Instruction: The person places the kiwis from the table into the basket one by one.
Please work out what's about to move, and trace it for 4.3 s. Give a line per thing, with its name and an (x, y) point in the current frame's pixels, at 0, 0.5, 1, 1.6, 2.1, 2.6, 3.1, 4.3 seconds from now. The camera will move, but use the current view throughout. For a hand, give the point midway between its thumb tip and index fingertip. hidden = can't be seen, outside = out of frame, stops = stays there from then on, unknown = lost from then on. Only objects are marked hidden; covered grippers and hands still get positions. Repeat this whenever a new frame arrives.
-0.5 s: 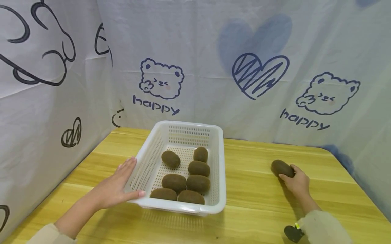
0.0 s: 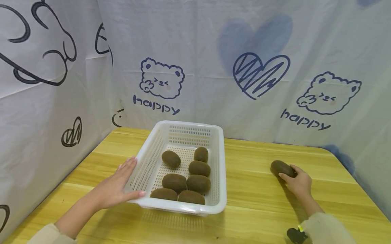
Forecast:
brown kiwi: (282, 169) (280, 167) (275, 165) (270, 161) (262, 157) (249, 156) (234, 156) (187, 162)
right hand: (280, 167) (277, 166) (272, 163) (268, 158) (261, 155) (249, 154) (234, 154) (190, 158)

